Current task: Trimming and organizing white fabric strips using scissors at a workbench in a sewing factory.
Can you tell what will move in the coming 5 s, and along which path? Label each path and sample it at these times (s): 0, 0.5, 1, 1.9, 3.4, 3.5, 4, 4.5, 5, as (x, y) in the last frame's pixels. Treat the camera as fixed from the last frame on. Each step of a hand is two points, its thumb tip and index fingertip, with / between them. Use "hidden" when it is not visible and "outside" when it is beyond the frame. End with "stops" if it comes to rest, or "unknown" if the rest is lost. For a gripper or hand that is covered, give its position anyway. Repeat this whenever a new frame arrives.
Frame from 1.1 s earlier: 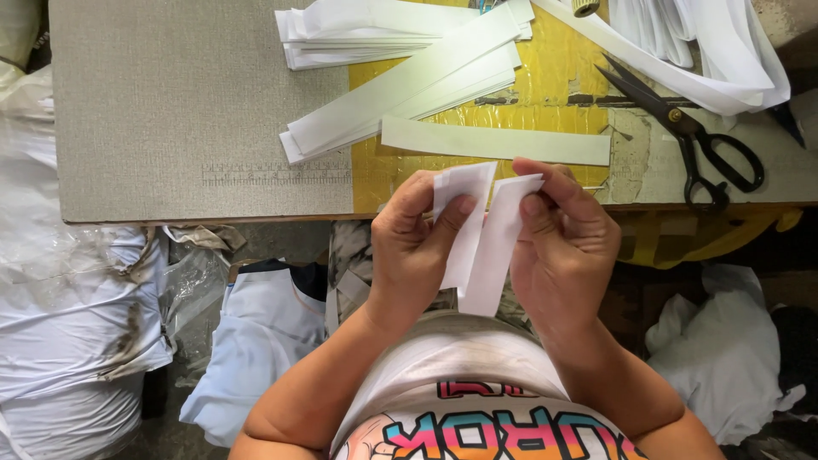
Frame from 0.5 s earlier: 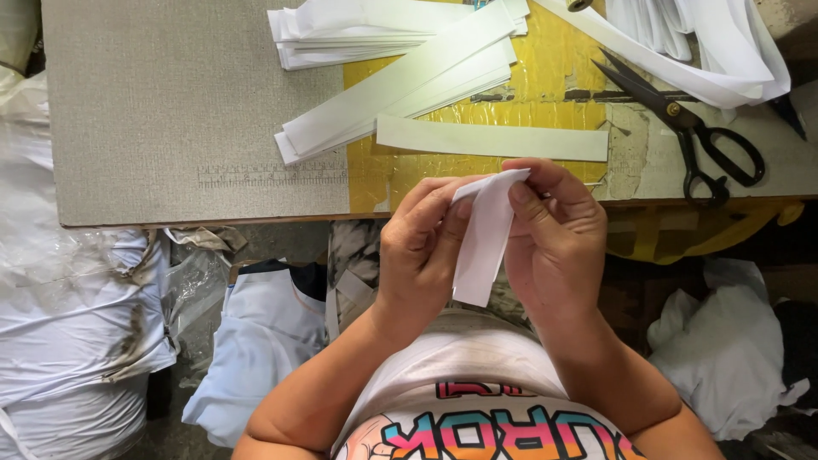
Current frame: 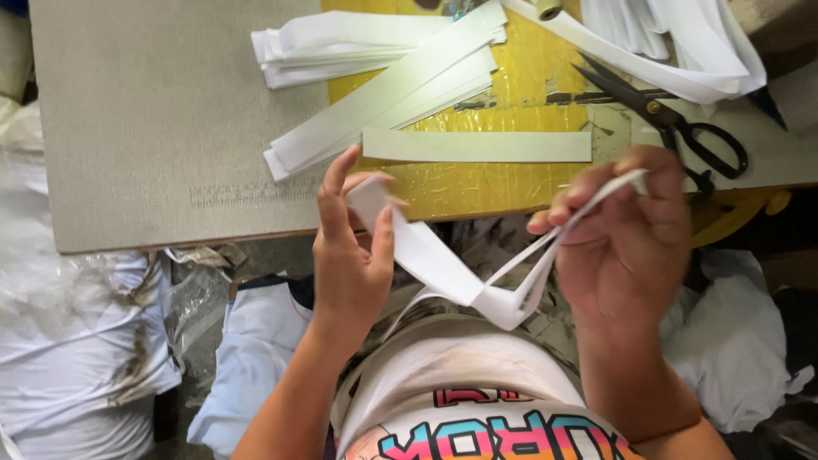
folded white fabric strips: (492, 296) (469, 231) (468, 226) (486, 185) (474, 184) (475, 183) (481, 199) (494, 200) (513, 193)
black tailor's scissors: (660, 112) (660, 112) (660, 112) (660, 112) (660, 112) (660, 112) (663, 131) (632, 303) (502, 321)
left hand: (392, 214)/(368, 159) (538, 259)/(532, 196) (534, 281)/(542, 272) (363, 206)/(393, 143) (370, 200)/(368, 198) (371, 200)/(370, 199) (379, 222)/(377, 221) (404, 227)/(401, 228) (432, 228)/(427, 223)
right hand: (608, 190)/(617, 169) (584, 226)/(573, 193) (564, 250)/(556, 226) (585, 176)/(572, 148) (599, 163)/(607, 143) (617, 156)/(626, 137) (684, 213)/(704, 183) (658, 378)/(626, 375) (544, 384)/(539, 383)

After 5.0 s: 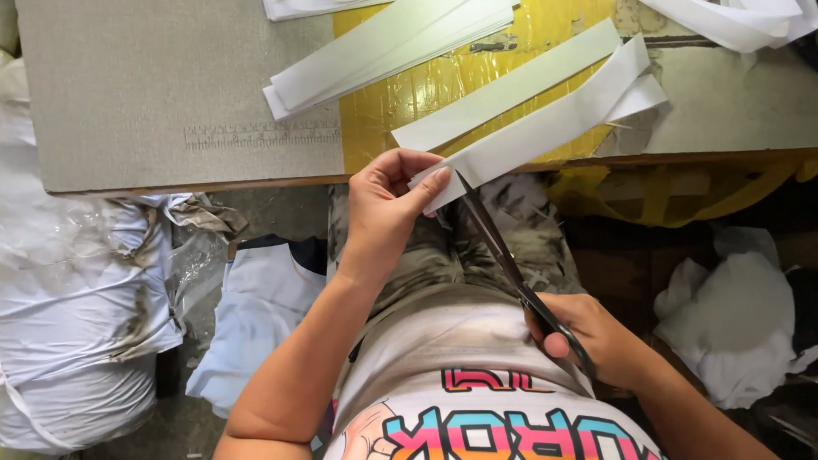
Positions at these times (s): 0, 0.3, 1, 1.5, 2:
folded white fabric strips: (537, 134) (531, 131) (524, 132) (553, 106) (573, 130)
black tailor's scissors: (514, 275) (506, 264) (506, 265) (556, 275) (747, 131)
left hand: (446, 171)/(440, 167) (442, 175)/(427, 152) (437, 173)/(413, 139) (510, 177)/(480, 106) (522, 157)/(539, 121)
right hand: (557, 338)/(548, 342) (539, 330)/(542, 332) (510, 323)/(540, 328) (570, 335)/(605, 309) (725, 209)/(788, 217)

